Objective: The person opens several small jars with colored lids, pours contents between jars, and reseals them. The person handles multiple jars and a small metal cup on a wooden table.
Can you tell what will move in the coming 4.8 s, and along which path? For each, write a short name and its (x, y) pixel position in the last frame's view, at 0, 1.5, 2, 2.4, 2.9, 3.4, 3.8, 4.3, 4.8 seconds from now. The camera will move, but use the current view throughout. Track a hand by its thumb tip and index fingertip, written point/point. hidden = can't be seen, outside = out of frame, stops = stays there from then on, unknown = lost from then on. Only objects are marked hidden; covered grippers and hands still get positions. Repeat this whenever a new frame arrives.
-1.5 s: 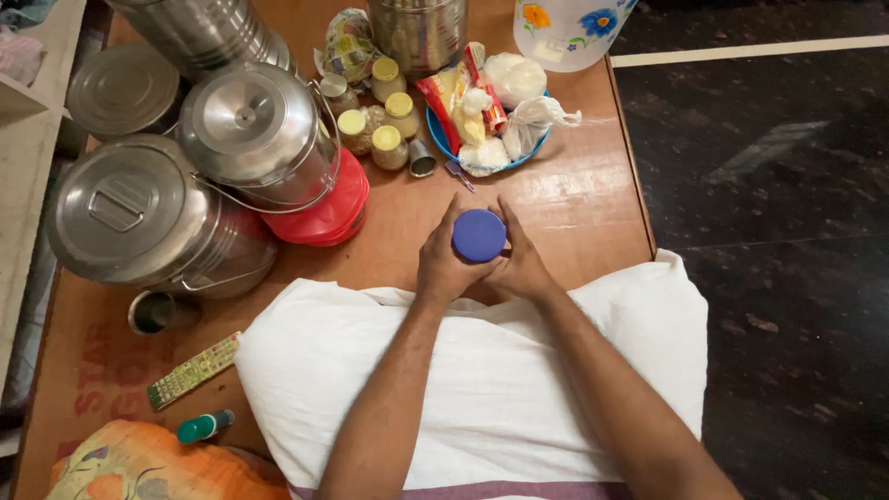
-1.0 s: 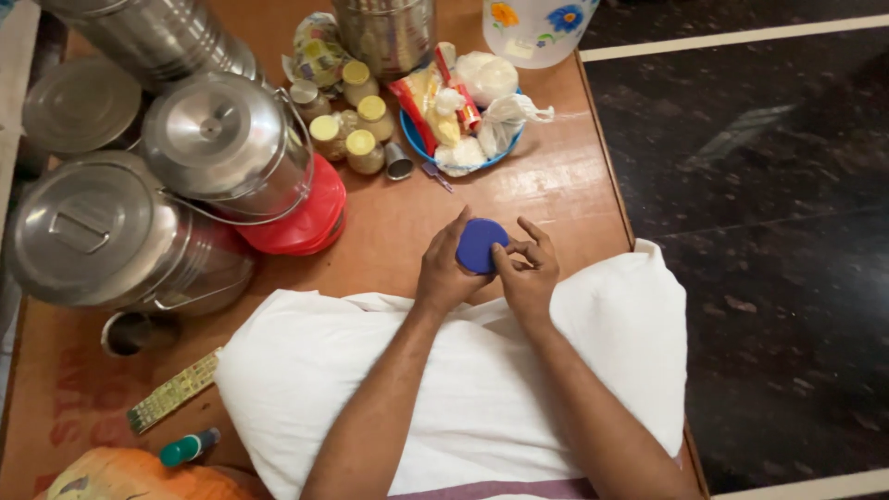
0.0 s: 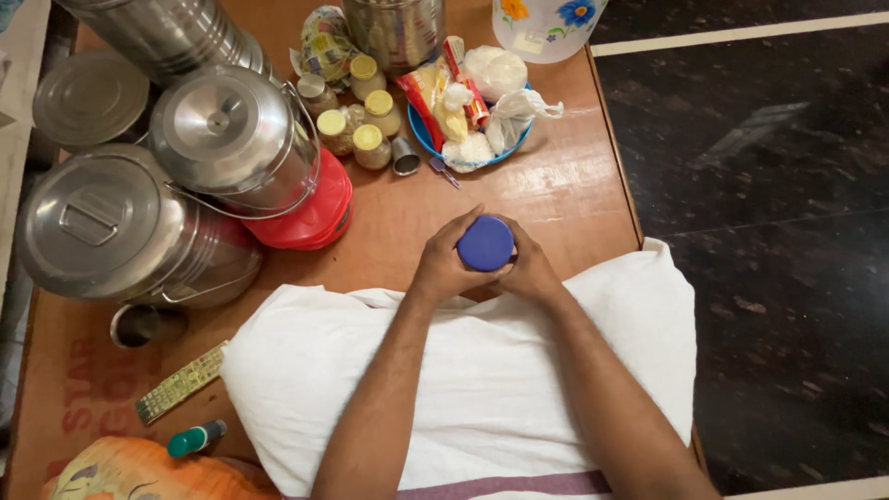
blue plastic lid: (485, 242) (439, 207) (425, 223) (424, 225) (424, 226) (426, 228) (428, 229) (424, 227) (428, 222)
glass jar with dark brown and orange contents: (485, 253) (474, 246) (479, 247) (478, 246) (466, 252) (470, 249) (465, 250) (459, 252) (457, 256)
left hand: (504, 271)/(479, 207) (437, 221)/(420, 200) (392, 219)/(441, 214) (395, 223)/(439, 219) (397, 222)/(444, 226) (399, 223)/(441, 225) (405, 223)/(435, 225) (405, 223)/(429, 224) (416, 223)/(409, 210)
right hand: (483, 272)/(493, 218) (461, 273)/(486, 221) (464, 269)/(491, 216) (464, 268)/(491, 212) (463, 274)/(480, 220) (465, 273)/(481, 219) (461, 272)/(477, 223) (457, 275)/(467, 232) (494, 250)/(494, 205)

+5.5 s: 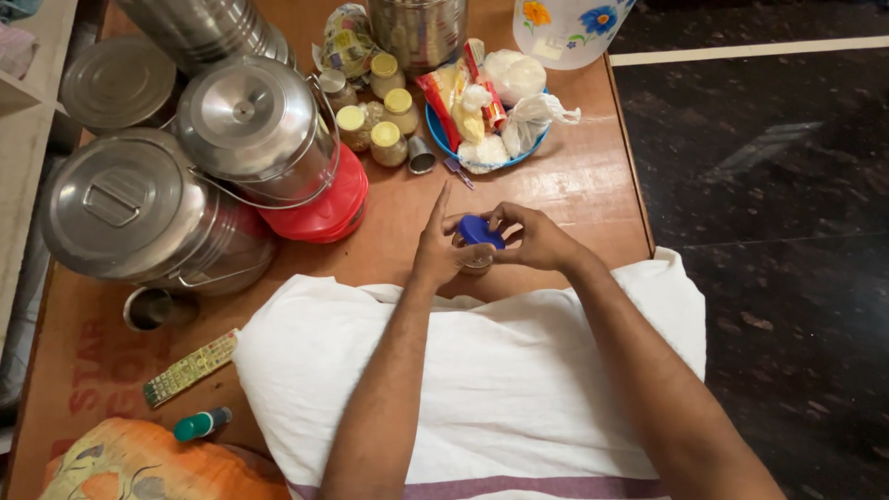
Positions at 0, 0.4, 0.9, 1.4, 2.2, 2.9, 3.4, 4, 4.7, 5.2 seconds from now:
blue plastic lid: (479, 232) (512, 223) (503, 236) (498, 234) (480, 230) (481, 230) (488, 239) stops
left hand: (491, 255)/(448, 186) (444, 238)/(442, 206) (488, 271)/(467, 229) (495, 266)/(474, 217) (491, 260)/(469, 212) (496, 258)/(468, 209) (486, 268)/(477, 214) (489, 259)/(478, 215) stops
right hand: (488, 259)/(491, 230) (514, 237)/(514, 198) (505, 248)/(500, 217) (505, 264)/(482, 209) (472, 266)/(483, 203) (494, 261)/(509, 209) (477, 274)/(505, 208) (485, 268)/(499, 208) (482, 270)/(499, 213) (477, 272)/(501, 201)

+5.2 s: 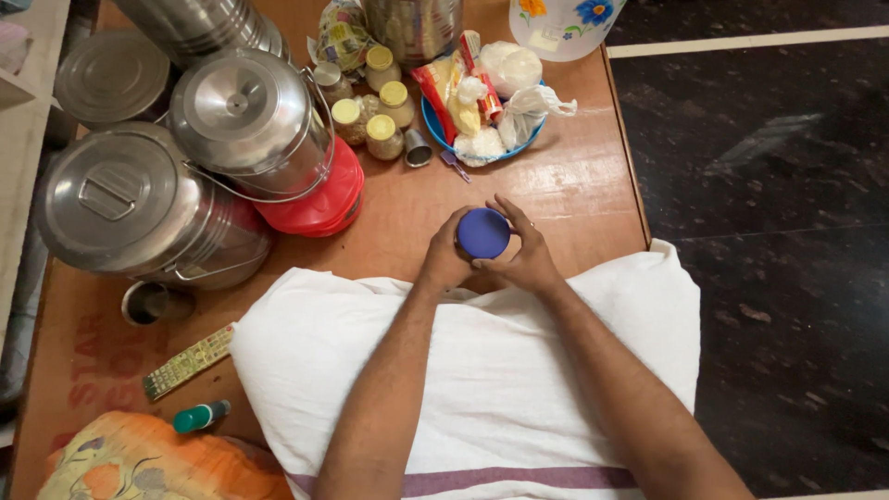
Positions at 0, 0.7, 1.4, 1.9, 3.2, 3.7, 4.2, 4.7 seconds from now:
blue plastic lid: (483, 233) (488, 223) (614, 159) (619, 171) (610, 174) stops
glass jar with dark brown and orange contents: (479, 244) (484, 240) (599, 179) (603, 187) stops
small yellow lid: (379, 128) (379, 128) (379, 128) (379, 128) (379, 128) (389, 136) (454, 219) (479, 235)
small glass spice jar: (383, 142) (383, 142) (383, 142) (383, 142) (383, 142) (391, 149) (453, 229) (478, 249)
left hand: (488, 254)/(476, 208) (505, 258)/(479, 207) (513, 267)/(510, 230) (508, 270)/(509, 235) (488, 275)/(479, 250) (497, 272)/(474, 261) (485, 288)/(478, 277) (481, 263)/(465, 220)
right hand: (475, 266)/(499, 195) (490, 257)/(504, 199) (588, 188)/(618, 152) (593, 202)/(627, 163) (441, 213)/(436, 178) (367, 144)/(384, 114) (448, 235)/(452, 204) (477, 262)/(482, 221)

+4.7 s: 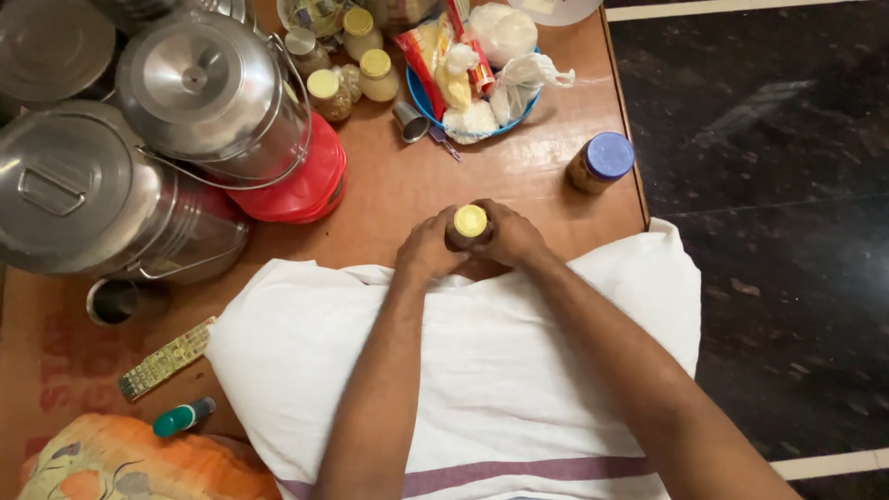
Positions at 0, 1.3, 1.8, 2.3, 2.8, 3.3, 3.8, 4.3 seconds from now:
small yellow lid: (469, 219) (475, 225) (480, 231) (478, 235) (473, 218) (481, 228) (484, 233) (483, 235)
left hand: (472, 253)/(455, 206) (488, 235)/(472, 195) (493, 246)/(481, 203) (495, 265)/(483, 213) (487, 234)/(464, 198) (494, 244)/(482, 206) (502, 248)/(487, 202) (504, 251)/(487, 201)
right hand: (468, 250)/(473, 207) (451, 243)/(470, 203) (461, 244)/(469, 209) (459, 247)/(469, 213) (453, 241)/(468, 194) (455, 239)/(463, 214) (467, 242)/(468, 218) (467, 244)/(465, 224)

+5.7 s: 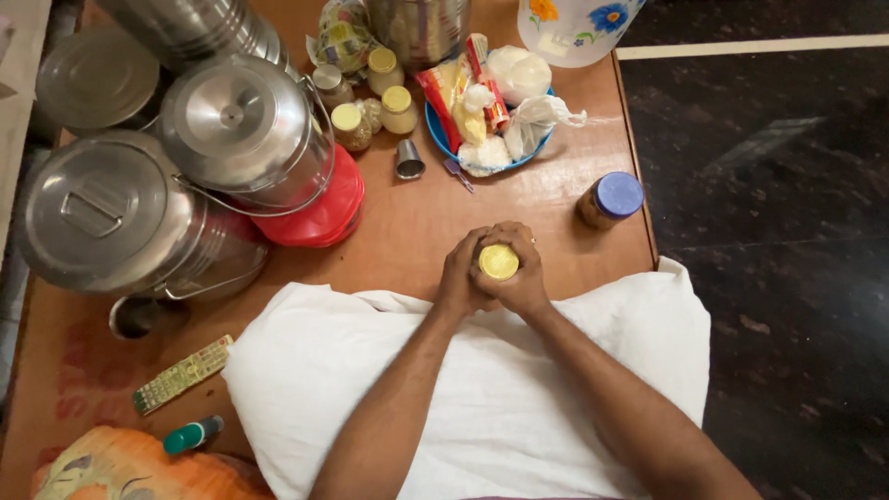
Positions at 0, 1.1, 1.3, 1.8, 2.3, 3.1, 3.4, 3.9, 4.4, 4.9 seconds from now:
small yellow lid: (497, 261) (487, 259) (493, 246) (512, 245) (520, 243) (504, 244) (503, 240) (504, 242) (498, 241) (494, 242)
small glass spice jar: (493, 264) (483, 261) (481, 254) (478, 250) (487, 245) (475, 239) (472, 235) (467, 231) stops
left hand: (509, 277)/(492, 231) (507, 276)/(487, 230) (505, 273)/(480, 226) (504, 264)/(473, 220) (511, 277)/(482, 224) (491, 256)/(466, 214) (483, 253)/(463, 206) (481, 247)/(459, 210) (461, 244)/(462, 205) (458, 242)/(484, 210)
right hand: (474, 272)/(486, 244) (499, 276)/(463, 250) (509, 272)/(486, 234) (507, 260)/(512, 232) (512, 258)/(513, 226) (502, 262)/(499, 226) (502, 261)/(500, 217) (501, 264)/(494, 224) (498, 265)/(489, 224) (492, 265)/(487, 221)

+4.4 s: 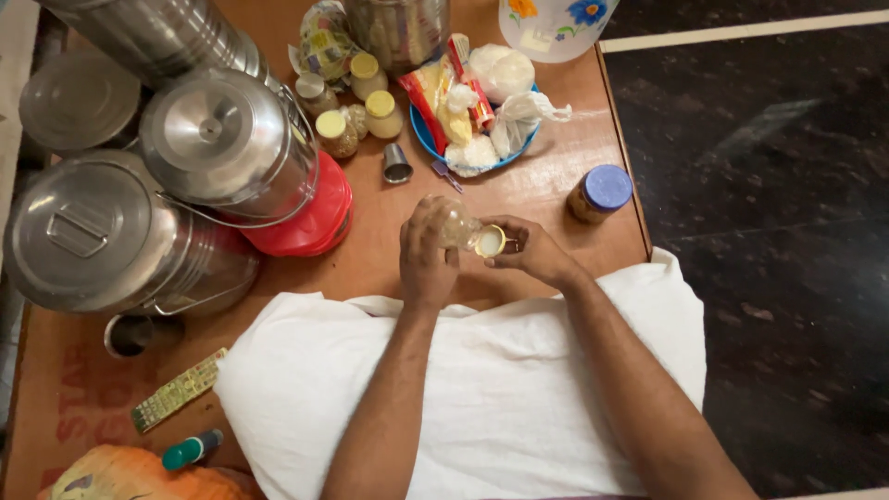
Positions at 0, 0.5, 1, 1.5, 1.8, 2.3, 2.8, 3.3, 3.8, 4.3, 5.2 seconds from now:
small yellow lid: (489, 240) (485, 242) (486, 241) (486, 241) (486, 241) (491, 235) (511, 223) (505, 234) (502, 243) (492, 255) (507, 221)
small glass spice jar: (454, 225) (459, 226) (460, 226) (462, 226) (461, 226) (454, 224) (467, 238) (475, 247) (479, 254) (480, 262) (474, 250)
left hand: (452, 245)/(449, 206) (448, 244)/(471, 210) (450, 245)/(469, 210) (447, 240)/(482, 218) (453, 245)/(465, 207) (470, 242)/(443, 198) (477, 263)/(462, 212) (487, 275)/(476, 220) (485, 280)/(482, 229) (487, 280)/(484, 234) (484, 268)/(470, 221)
right hand: (490, 265)/(480, 224) (484, 265)/(478, 221) (485, 263)/(478, 220) (485, 264)/(477, 223) (486, 264)/(477, 223) (492, 260)/(484, 214) (509, 251)/(505, 200) (502, 258)/(493, 207) (507, 269)/(483, 219) (496, 279)/(473, 236) (504, 244)/(498, 201)

